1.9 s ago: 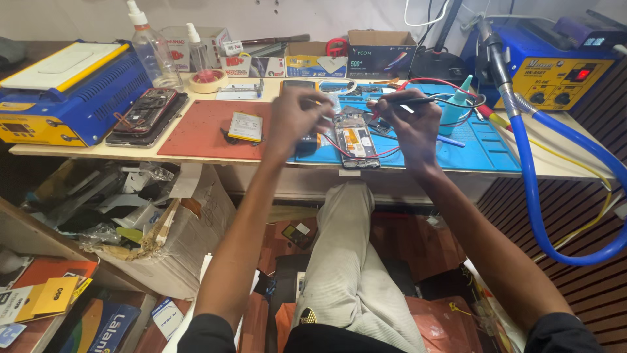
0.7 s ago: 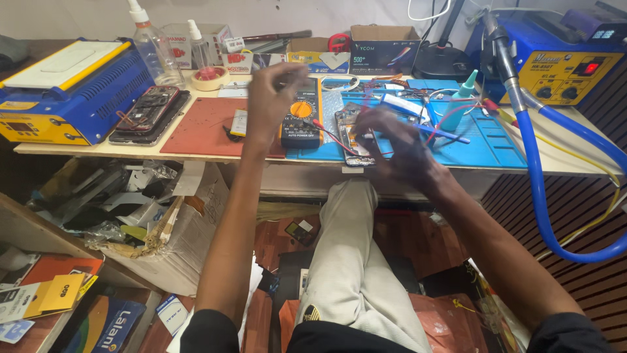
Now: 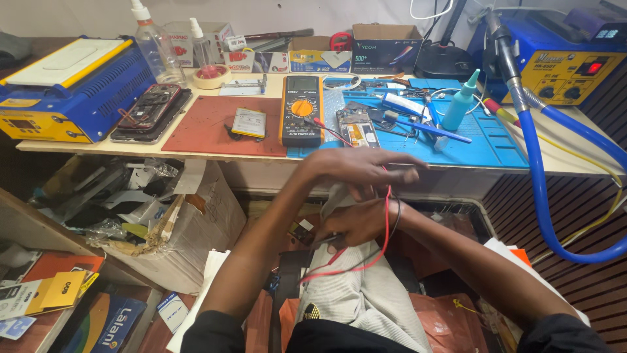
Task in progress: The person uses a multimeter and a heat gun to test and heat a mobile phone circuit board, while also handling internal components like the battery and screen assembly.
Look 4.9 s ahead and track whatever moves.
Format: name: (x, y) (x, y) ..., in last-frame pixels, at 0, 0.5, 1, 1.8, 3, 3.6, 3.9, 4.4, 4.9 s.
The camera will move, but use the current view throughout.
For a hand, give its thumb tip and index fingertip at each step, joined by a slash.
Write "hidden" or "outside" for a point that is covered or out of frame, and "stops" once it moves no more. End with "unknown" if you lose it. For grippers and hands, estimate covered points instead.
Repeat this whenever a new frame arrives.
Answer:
red and black multimeter test leads: (372, 250) (317, 262) (318, 185) stops
phone circuit board: (353, 116) (353, 116) (352, 114) (354, 96) (364, 102) (362, 103) (361, 103) (363, 103) (366, 105)
left hand: (412, 181)/(412, 179) (328, 147)/(298, 156) (329, 106)/(318, 102) (358, 125)/(353, 105) (369, 138)/(364, 107) (368, 138)/(365, 108) (368, 138)/(365, 108) (367, 127)/(366, 106) (357, 116)/(364, 106)
right hand: (332, 255)/(311, 250) (352, 222)/(339, 216) (370, 140)/(374, 120) (373, 117)/(377, 91) (367, 120)/(369, 114) (367, 121)/(370, 114) (367, 121)/(369, 114) (371, 122)/(367, 104) (368, 147)/(363, 140)

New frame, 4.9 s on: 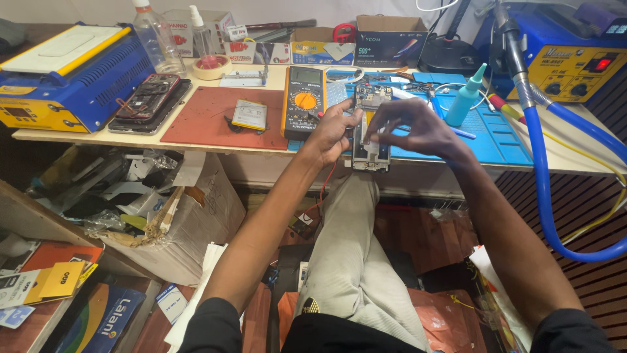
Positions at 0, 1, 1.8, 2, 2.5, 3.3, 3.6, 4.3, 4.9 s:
opened phone frame and screen assembly: (371, 128) (372, 129) (371, 127) (371, 125) (373, 133) (373, 146) stops
phone circuit board: (372, 98) (375, 98) (370, 95) (370, 94) (378, 103) (391, 120) stops
left hand: (362, 109)/(370, 99) (364, 111)/(371, 101) (366, 109)/(371, 99) (365, 109)/(371, 98) (368, 113)/(368, 91) (381, 125)/(382, 100) (381, 127)/(384, 101) (380, 127)/(384, 102) (376, 128)/(383, 97)
right hand: (373, 141)/(368, 133) (383, 115)/(387, 83) (381, 113)/(381, 98) (382, 111)/(381, 106) (385, 101)/(385, 91) (389, 106)/(387, 98) (395, 105)/(391, 98) (400, 103)/(388, 99) (400, 101)/(393, 97)

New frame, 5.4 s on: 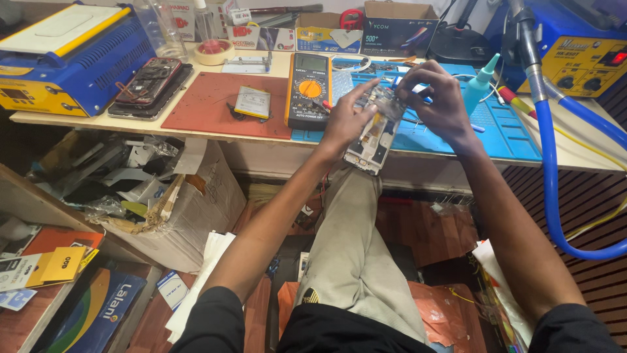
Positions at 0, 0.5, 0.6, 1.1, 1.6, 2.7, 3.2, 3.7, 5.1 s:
opened phone frame and screen assembly: (375, 131) (374, 132) (373, 132) (373, 135) (372, 133) (373, 133) (373, 124) (354, 102) (377, 123)
phone circuit board: (388, 102) (379, 104) (378, 104) (379, 107) (379, 106) (387, 105) (416, 99) (401, 120) (401, 132)
left hand: (376, 108)/(380, 76) (374, 112)/(370, 82) (374, 111)/(372, 86) (379, 109)/(363, 89) (380, 116)/(368, 89) (378, 118)/(370, 85) (367, 116)/(366, 74) (347, 90)/(340, 68) (362, 109)/(365, 91)
right hand: (401, 95)/(399, 90) (392, 108)/(391, 100) (391, 110)/(389, 101) (391, 105)/(391, 100) (391, 102)/(390, 99) (399, 94)/(398, 90) (423, 86)/(422, 83) (412, 111)/(404, 107) (413, 79)/(400, 88)

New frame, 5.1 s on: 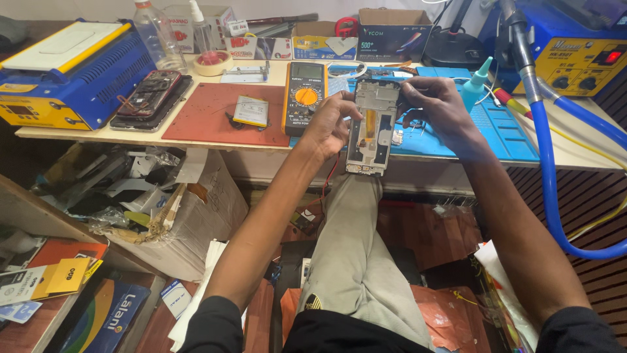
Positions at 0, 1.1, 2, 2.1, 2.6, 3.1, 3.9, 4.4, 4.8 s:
opened phone frame and screen assembly: (371, 128) (372, 130) (367, 129) (366, 129) (366, 120) (350, 105) (348, 102) (347, 95) (344, 107)
phone circuit board: (397, 137) (397, 137) (397, 137) (397, 137) (397, 137) (384, 135) (383, 137) (389, 115) (381, 118)
left hand: (356, 114)/(359, 97) (358, 117)/(359, 98) (355, 115)/(362, 97) (356, 114)/(364, 96) (353, 108)/(360, 91) (338, 101)/(321, 75) (362, 125)/(350, 91) (373, 97)/(371, 78) (384, 127)/(384, 110)
right hand: (405, 85)/(392, 93) (405, 87)/(392, 98) (406, 85)/(396, 97) (406, 85)/(396, 97) (415, 73)/(403, 79) (393, 131)/(392, 116) (385, 136)/(381, 122) (398, 110)/(392, 101) (389, 114)/(386, 104)

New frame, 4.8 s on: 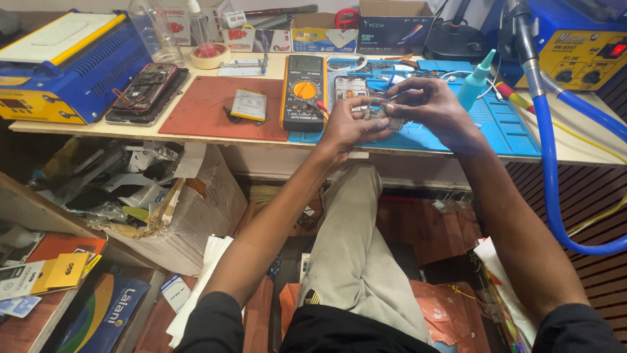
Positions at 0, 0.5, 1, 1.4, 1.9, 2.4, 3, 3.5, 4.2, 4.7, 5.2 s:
phone circuit board: (382, 112) (377, 109) (377, 110) (380, 112) (380, 112) (274, 97) (247, 118) (328, 116) (358, 125) stops
left hand: (386, 121)/(386, 103) (383, 116)/(380, 96) (384, 120)/(377, 94) (381, 130)/(379, 95) (381, 117)/(383, 92) (276, 84)/(276, 63) (247, 108)/(250, 99) (327, 109)/(334, 90) (357, 116)/(362, 100) (363, 119)/(367, 102) (362, 115)/(370, 99)
right hand: (391, 107)/(388, 96) (393, 107)/(383, 96) (400, 93)/(397, 88) (394, 99)/(385, 87) (396, 96)/(390, 91) (338, 102)/(332, 94) (274, 104)/(268, 101) (342, 106)/(343, 97) (368, 111)/(366, 103) (374, 116)/(375, 105) (375, 111)/(372, 103)

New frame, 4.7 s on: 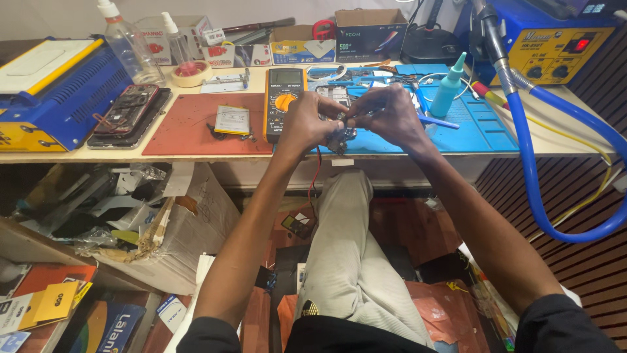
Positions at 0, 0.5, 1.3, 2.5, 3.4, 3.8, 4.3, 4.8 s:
phone circuit board: (341, 134) (339, 131) (293, 112) (244, 109) (332, 111) (332, 108) (335, 110) (331, 115)
left hand: (341, 126)/(344, 109) (340, 122)/(347, 106) (291, 103)/(293, 90) (231, 103)/(232, 88) (324, 111)/(321, 97) (322, 109)/(318, 95) (328, 110)/(324, 96) (335, 117)/(340, 105)
right hand: (352, 122)/(352, 111) (352, 117)/(349, 110) (311, 103)/(311, 96) (264, 100)/(255, 95) (347, 113)/(341, 102) (361, 89)/(341, 93) (354, 100)/(343, 95) (343, 120)/(342, 108)

